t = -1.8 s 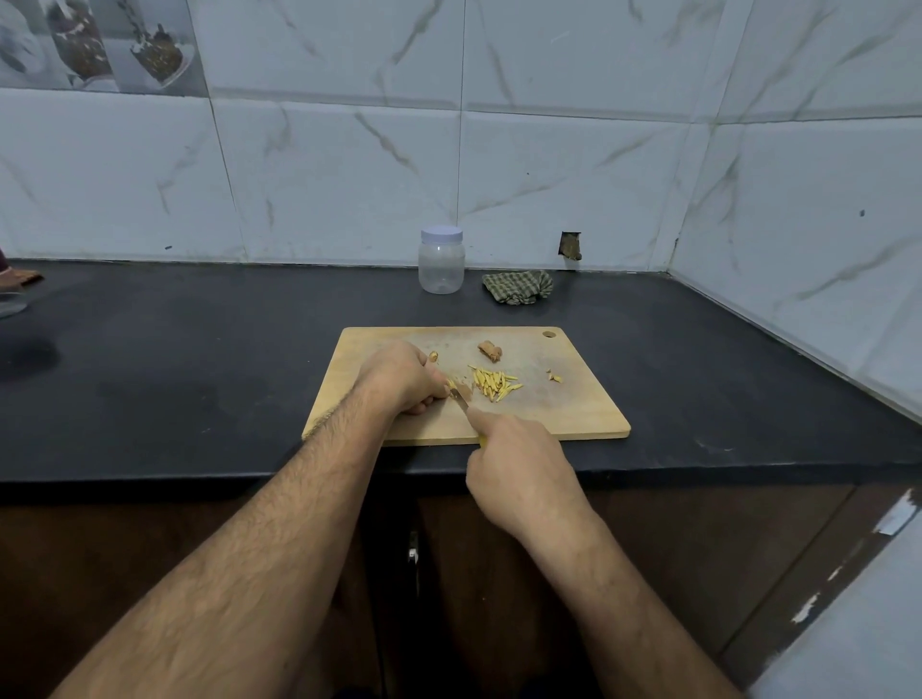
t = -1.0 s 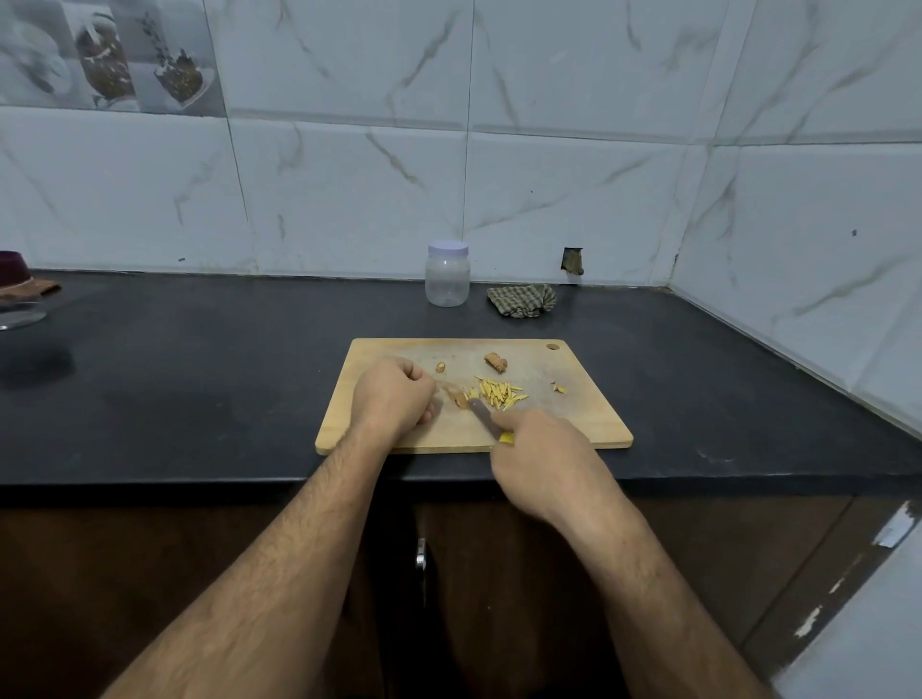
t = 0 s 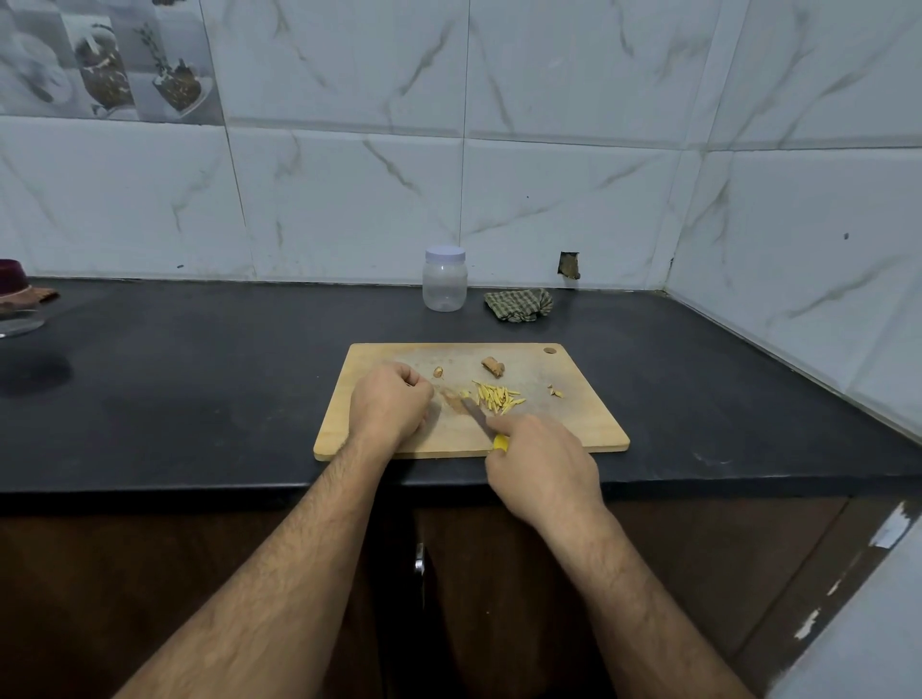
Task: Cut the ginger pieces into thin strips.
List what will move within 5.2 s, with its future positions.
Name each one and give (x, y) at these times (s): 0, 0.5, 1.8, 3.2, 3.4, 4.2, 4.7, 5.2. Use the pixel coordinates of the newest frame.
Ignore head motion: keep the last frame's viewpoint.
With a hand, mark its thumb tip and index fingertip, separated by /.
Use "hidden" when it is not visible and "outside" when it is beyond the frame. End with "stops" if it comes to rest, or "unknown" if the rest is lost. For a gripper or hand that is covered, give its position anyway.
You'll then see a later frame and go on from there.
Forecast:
yellow-handled knife: (481, 419) (489, 422) (483, 388) (473, 417) (474, 412) (470, 412) stops
small ginger slice: (438, 372) (438, 372) hidden (457, 405) stops
left hand: (419, 389)/(428, 399) (418, 390)/(428, 401) (455, 408)/(458, 399) (451, 404)/(450, 402) stops
right hand: (500, 442)/(482, 407) (508, 440)/(497, 461) (501, 418)/(487, 400) (498, 453)/(470, 418) (497, 439)/(473, 407) (490, 442)/(467, 410) (487, 437)/(463, 407) (486, 446)/(461, 419)

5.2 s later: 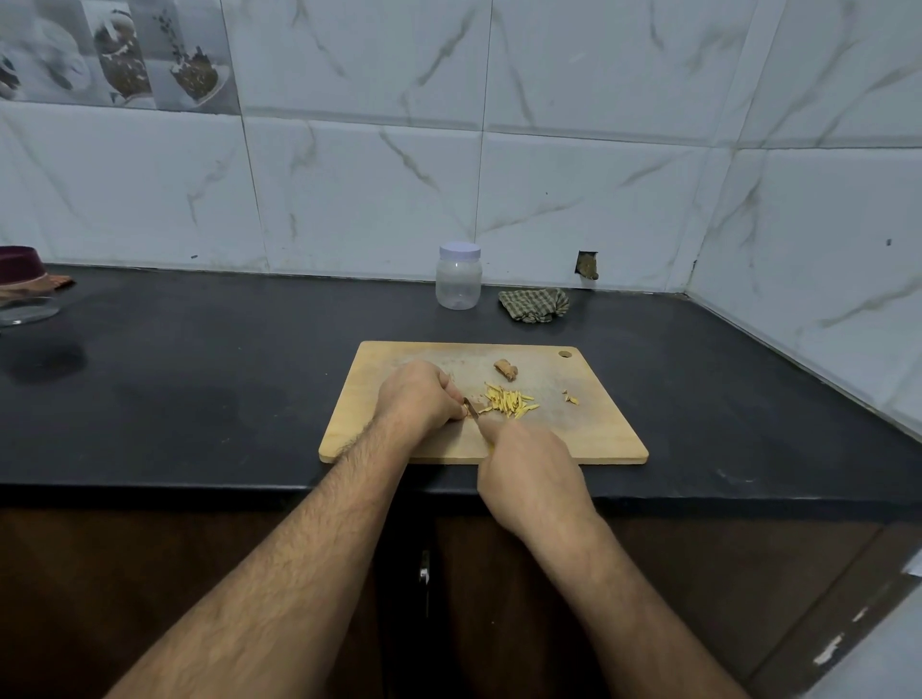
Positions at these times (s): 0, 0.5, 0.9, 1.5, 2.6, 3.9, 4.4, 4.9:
yellow-handled knife: (475, 417) (480, 418) (472, 414) (483, 416) (479, 426) (510, 420) (503, 431) (530, 368)
left hand: (458, 408)/(461, 405) (462, 409)/(461, 407) (460, 408)/(460, 409) (458, 406)/(461, 405) (459, 404)/(445, 402) (419, 388)/(428, 397) (420, 385)/(429, 396) (437, 383)/(444, 390)
right hand: (497, 455)/(471, 425) (500, 451)/(475, 411) (491, 447)/(467, 410) (504, 454)/(480, 415) (504, 472)/(479, 436) (529, 450)/(505, 402) (522, 453)/(512, 464) (541, 399)/(528, 375)

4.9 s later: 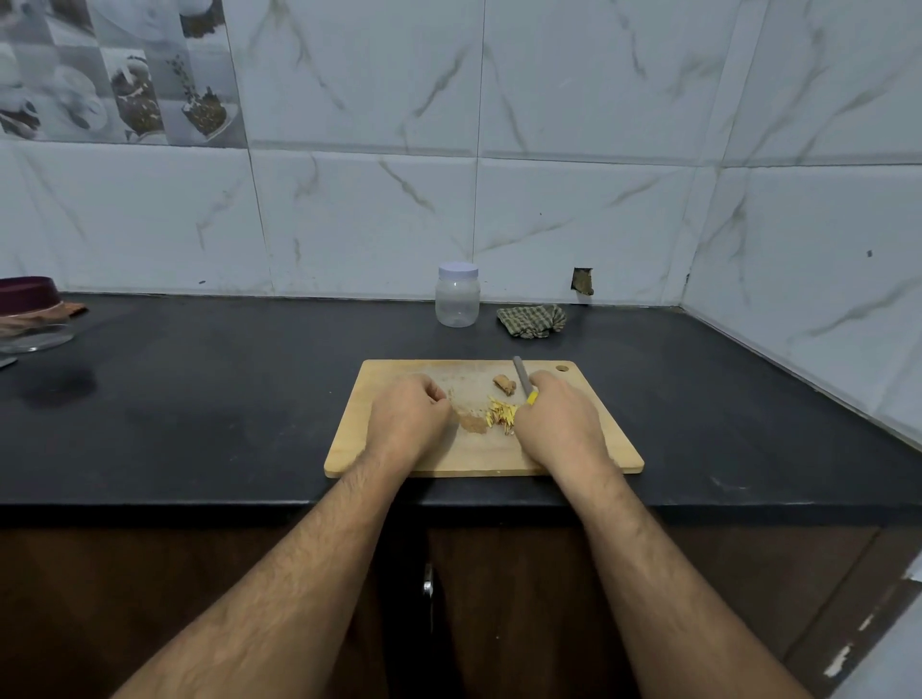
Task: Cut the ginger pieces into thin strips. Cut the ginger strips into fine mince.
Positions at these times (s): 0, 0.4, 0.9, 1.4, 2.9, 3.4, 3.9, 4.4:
yellow-handled knife: (526, 382) (532, 388) (535, 387) (513, 380) (463, 406) (461, 406) (454, 406) (461, 423)
brown ginger chunk: (504, 383) (504, 383) (505, 380) hidden (451, 413) stops
left hand: (437, 399)/(444, 405) (492, 374)/(491, 360) (511, 388)/(504, 373) (461, 382)/(425, 391) (453, 416)/(450, 414) stops
right hand: (537, 412)/(525, 389) (534, 412)/(527, 394) (535, 407)/(535, 384) (522, 405)/(511, 385) (477, 434)/(453, 419) (476, 431)/(456, 411) (461, 422)/(448, 423) (478, 451)/(455, 435)

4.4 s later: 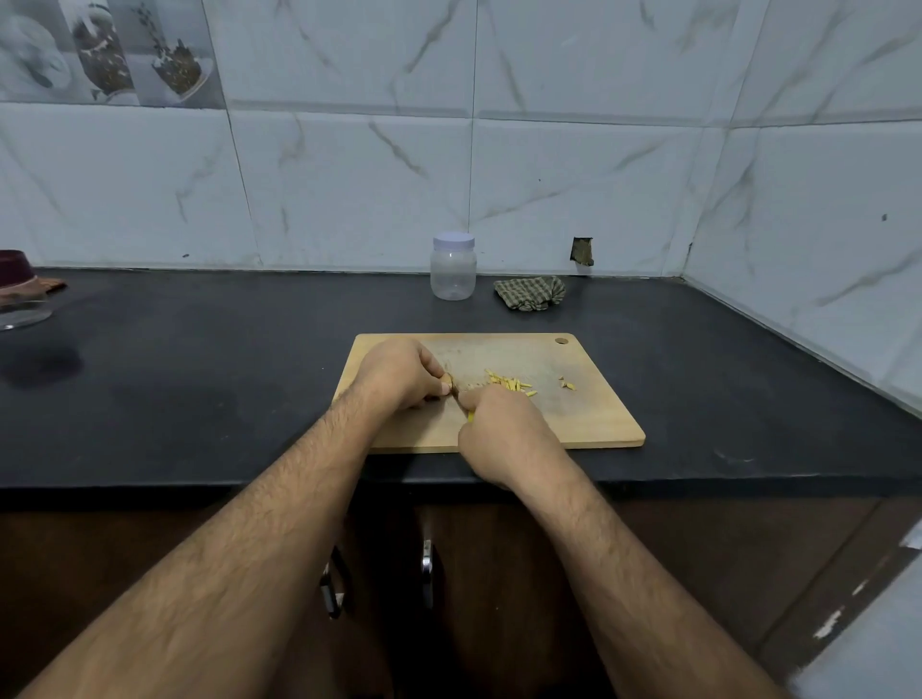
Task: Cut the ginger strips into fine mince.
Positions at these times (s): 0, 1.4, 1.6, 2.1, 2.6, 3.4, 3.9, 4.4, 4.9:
yellow-handled knife: (460, 398) (455, 331) (501, 316) (573, 351) (587, 319) (464, 378) stops
left hand: (447, 388)/(447, 387) (430, 380)/(433, 377) (433, 378)/(432, 373) (450, 372)/(449, 370) (450, 374)/(449, 373) (455, 384)/(460, 379) stops
right hand: (478, 426)/(453, 410) (469, 367)/(466, 354) (521, 351)/(513, 341) (587, 385)/(587, 385) (595, 350)/(589, 357) (485, 405)/(457, 379) (481, 405)/(461, 369) (483, 408)/(460, 373) (476, 409)/(453, 385)

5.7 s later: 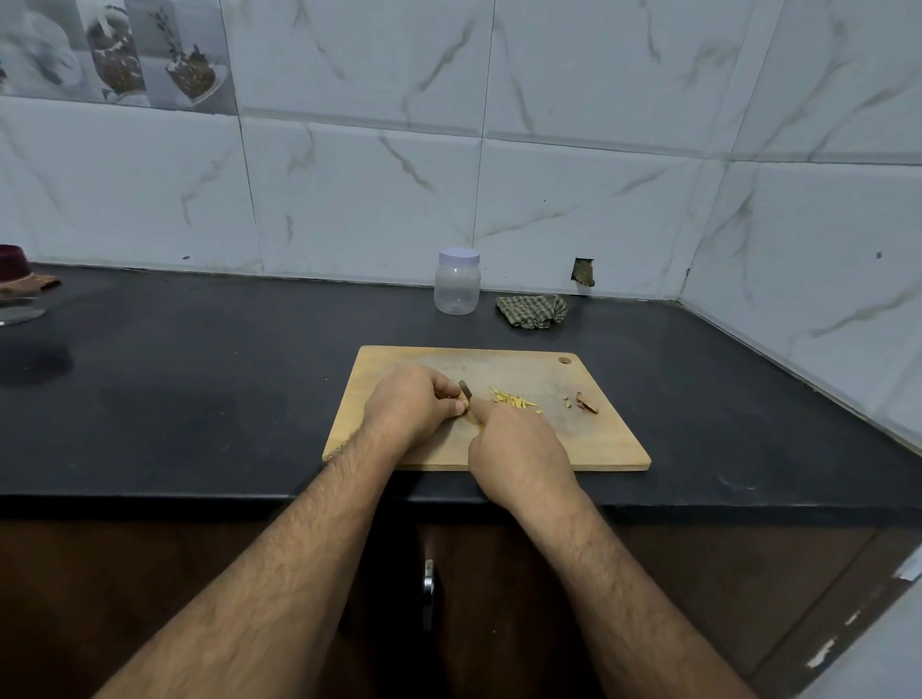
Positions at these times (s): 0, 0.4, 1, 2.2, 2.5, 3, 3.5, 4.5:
yellow-handled knife: (468, 395) (464, 394) (477, 411) (465, 397) (468, 404) (475, 417) (470, 398) (463, 397)
right hand: (492, 431)/(466, 397) (476, 422)/(459, 411) (499, 449)/(476, 405) (481, 431)/(454, 407) (472, 417)/(454, 409) (502, 464)/(478, 420) (490, 435)/(467, 396) (485, 437)/(458, 406)

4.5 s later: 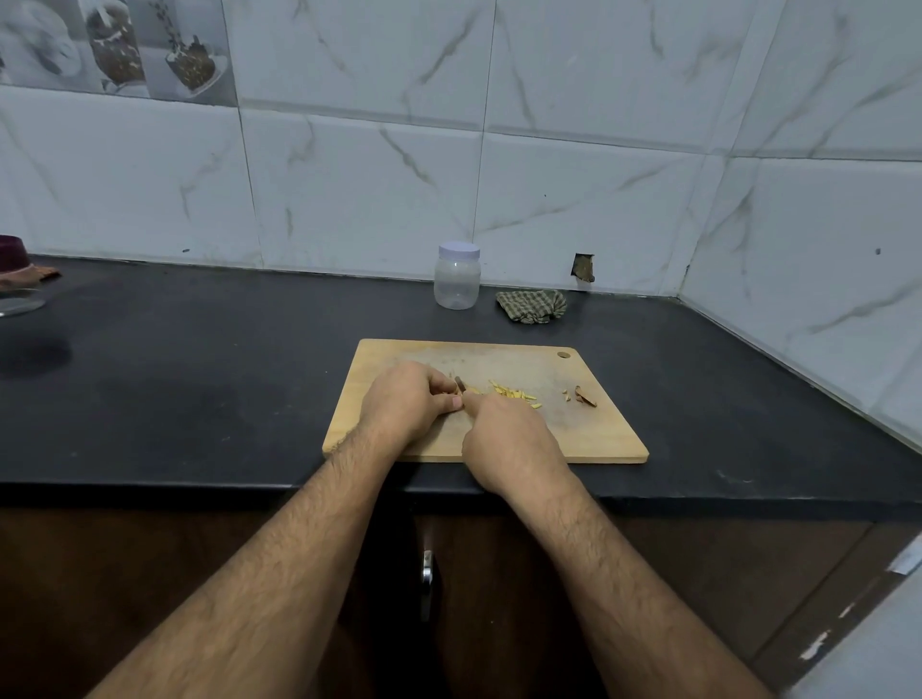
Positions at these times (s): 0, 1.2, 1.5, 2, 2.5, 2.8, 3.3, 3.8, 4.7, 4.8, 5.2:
yellow-handled knife: (462, 389) (475, 400) (467, 391) (464, 391) (462, 389) (463, 392) (462, 392) (475, 404) (494, 401) (495, 402) (489, 414)
left hand: (463, 397)/(461, 390) (460, 396)/(455, 384) (462, 394)/(460, 389) (463, 394)/(462, 394) (460, 394)/(459, 391) (459, 393)/(461, 391) (458, 392)/(460, 391) (459, 394)/(455, 384) (446, 392)/(458, 387) (441, 387)/(453, 382) (436, 382)/(463, 385)
right hand: (484, 429)/(457, 398) (496, 441)/(474, 390) (490, 428)/(461, 384) (486, 429)/(460, 398) (484, 422)/(455, 389) (487, 419)/(456, 384) (482, 418)/(454, 392) (503, 443)/(475, 400) (514, 431)/(486, 392) (515, 431)/(488, 390) (510, 437)/(484, 411)

